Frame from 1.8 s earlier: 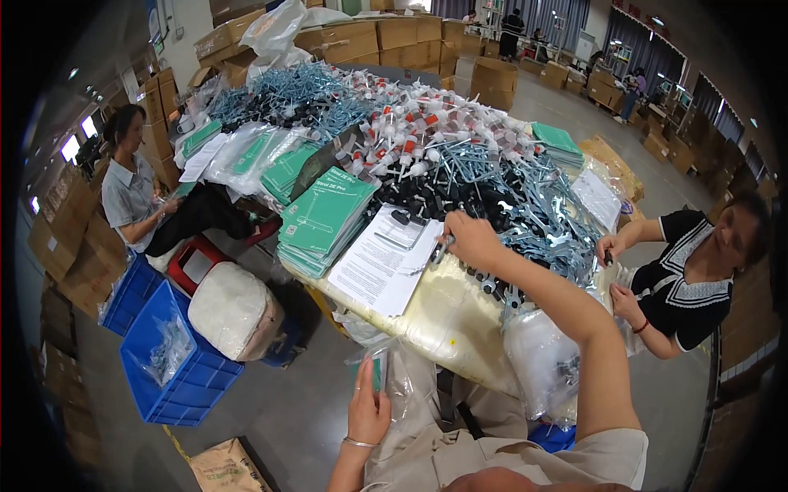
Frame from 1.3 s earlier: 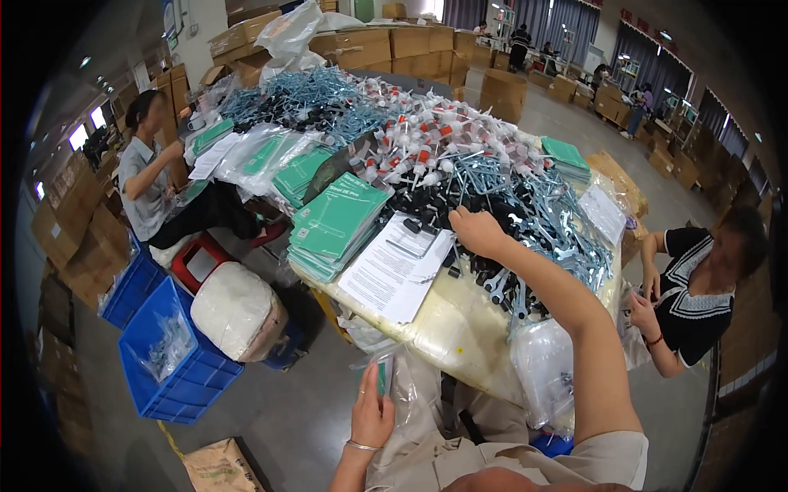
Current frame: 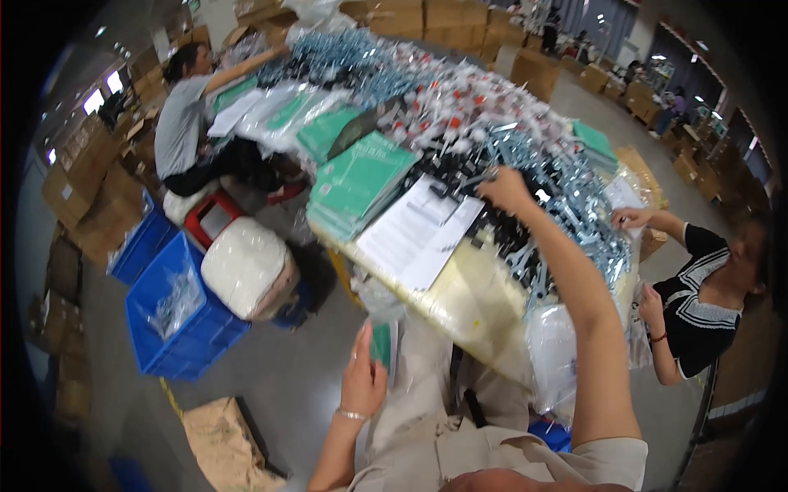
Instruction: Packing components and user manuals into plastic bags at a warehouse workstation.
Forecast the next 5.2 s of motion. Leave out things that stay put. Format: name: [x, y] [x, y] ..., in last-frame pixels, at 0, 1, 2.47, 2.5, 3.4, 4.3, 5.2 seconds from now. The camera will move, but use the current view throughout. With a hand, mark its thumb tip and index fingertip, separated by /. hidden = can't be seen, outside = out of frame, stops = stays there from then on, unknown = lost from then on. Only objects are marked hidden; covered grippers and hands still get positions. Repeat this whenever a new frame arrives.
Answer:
clear plastic bag with green manual: [383, 344] [369, 349] [380, 359] [378, 361] [374, 353] [402, 377] outside
bunch of black knobs and metal tools: [484, 180] [396, 351] [379, 360] [377, 362] [382, 355] hidden hidden
left hand: [375, 363]/[369, 327] [422, 388]/[427, 340] [344, 362]/[366, 343] [344, 361]/[367, 345] [336, 368]/[346, 330] [362, 396]/[402, 343] [590, 396]/[604, 385]
right hand: [481, 189]/[489, 188] [393, 357]/[394, 352] [535, 147]/[549, 134] [534, 144]/[549, 131] [555, 132]/[548, 128] [497, 398]/[493, 390] outside

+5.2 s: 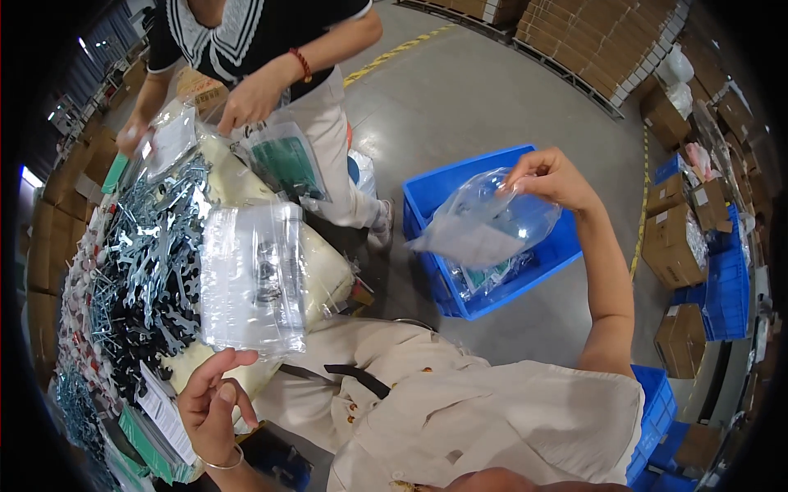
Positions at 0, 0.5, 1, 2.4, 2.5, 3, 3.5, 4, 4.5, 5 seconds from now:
clear plastic bag with green manual: [486, 221] [458, 246] [458, 246] [458, 246] [458, 246] [458, 246] hidden hidden hidden hidden
clear zip bag with black printed symbols: [256, 280] [256, 280] [255, 292] [293, 283] [295, 288] [307, 289] [287, 292] [289, 297] [226, 346] [248, 481]
left hand: [226, 387]/[225, 348] [266, 386]/[262, 361] [274, 342]/[249, 331] [259, 319]/[229, 295] [239, 337]/[210, 312] [311, 291]/[278, 264] [304, 291]/[268, 267] [311, 287]/[280, 255] [306, 288]/[273, 257] [199, 420]/[202, 375]
right hand: [514, 187]/[512, 186] [466, 292]/[460, 269] [336, 294]/[326, 292] [340, 229]/[330, 189] [374, 222]/[379, 188] [378, 261]/[367, 267] [386, 239]/[388, 236] [395, 237]/[399, 234] [473, 160]/[468, 161] [216, 466]/[230, 472]

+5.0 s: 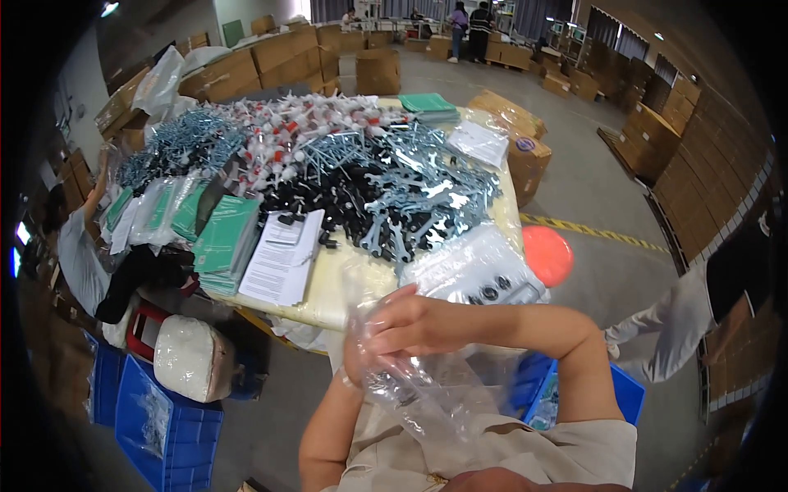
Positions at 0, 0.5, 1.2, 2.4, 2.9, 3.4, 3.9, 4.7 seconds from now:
clear zip bag with black printed symbols: [406, 381] [281, 396] [291, 359] [286, 458] [272, 442] [290, 420] [297, 423] [293, 409]
left hand: [377, 307]/[412, 291] [246, 365]/[244, 368] [327, 381]/[314, 374] [281, 425]/[276, 423] [265, 454]/[250, 429] [249, 445]/[249, 411] [267, 432]/[266, 402] [280, 422]/[278, 397]
right hand: [375, 345]/[367, 359] [319, 381]/[320, 388] [309, 380]/[323, 373] [287, 407]/[305, 404] [318, 408]/[328, 395] [360, 417]/[357, 405] [372, 349]/[357, 343] [342, 299]/[337, 295]

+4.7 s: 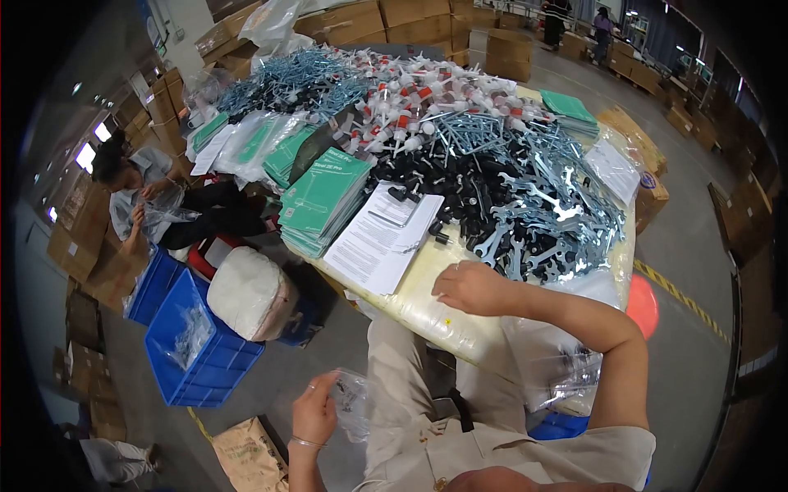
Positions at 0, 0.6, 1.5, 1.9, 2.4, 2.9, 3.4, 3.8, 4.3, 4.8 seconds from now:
clear zip bag with black printed symbols: [350, 403] [353, 408] [375, 416] [379, 424] [383, 433] [387, 439] [359, 421] [336, 404] [287, 409] [268, 387]
white printed instruction sheet: [380, 240] [382, 243] [348, 361] [369, 391] [370, 392] [383, 404] [372, 397] [371, 407] [346, 406] [353, 368]
green user manual: [324, 189] [324, 189] [324, 189] [330, 186] [329, 182] [344, 362] [375, 395] [376, 408] [348, 414] [348, 372]
left hand: [326, 401]/[336, 377] [328, 402]/[335, 379] [325, 358]/[352, 362] [348, 385]/[356, 383] [349, 392]/[360, 388] [355, 396]/[360, 392] [346, 393]/[360, 397] [361, 404]/[360, 404] [327, 413]/[329, 406] [297, 408]/[285, 372]
right hand: [445, 301]/[440, 294] [395, 292]/[394, 282] [384, 372]/[374, 380] [355, 225]/[338, 195] [349, 209]/[349, 203] [380, 384]/[370, 378] [417, 417]/[400, 415] [377, 380]/[351, 358] [364, 391]/[360, 379] [376, 352]/[386, 361]

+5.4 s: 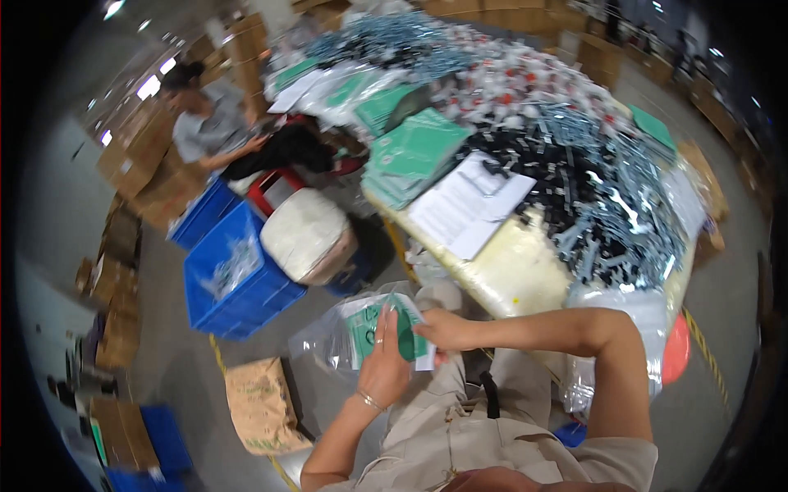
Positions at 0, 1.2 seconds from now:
clear zip bag with black printed symbols: [351, 332] [400, 333]
green user manual: [388, 332] [414, 338]
right hand: [413, 328]/[421, 344] [567, 265]/[578, 253]

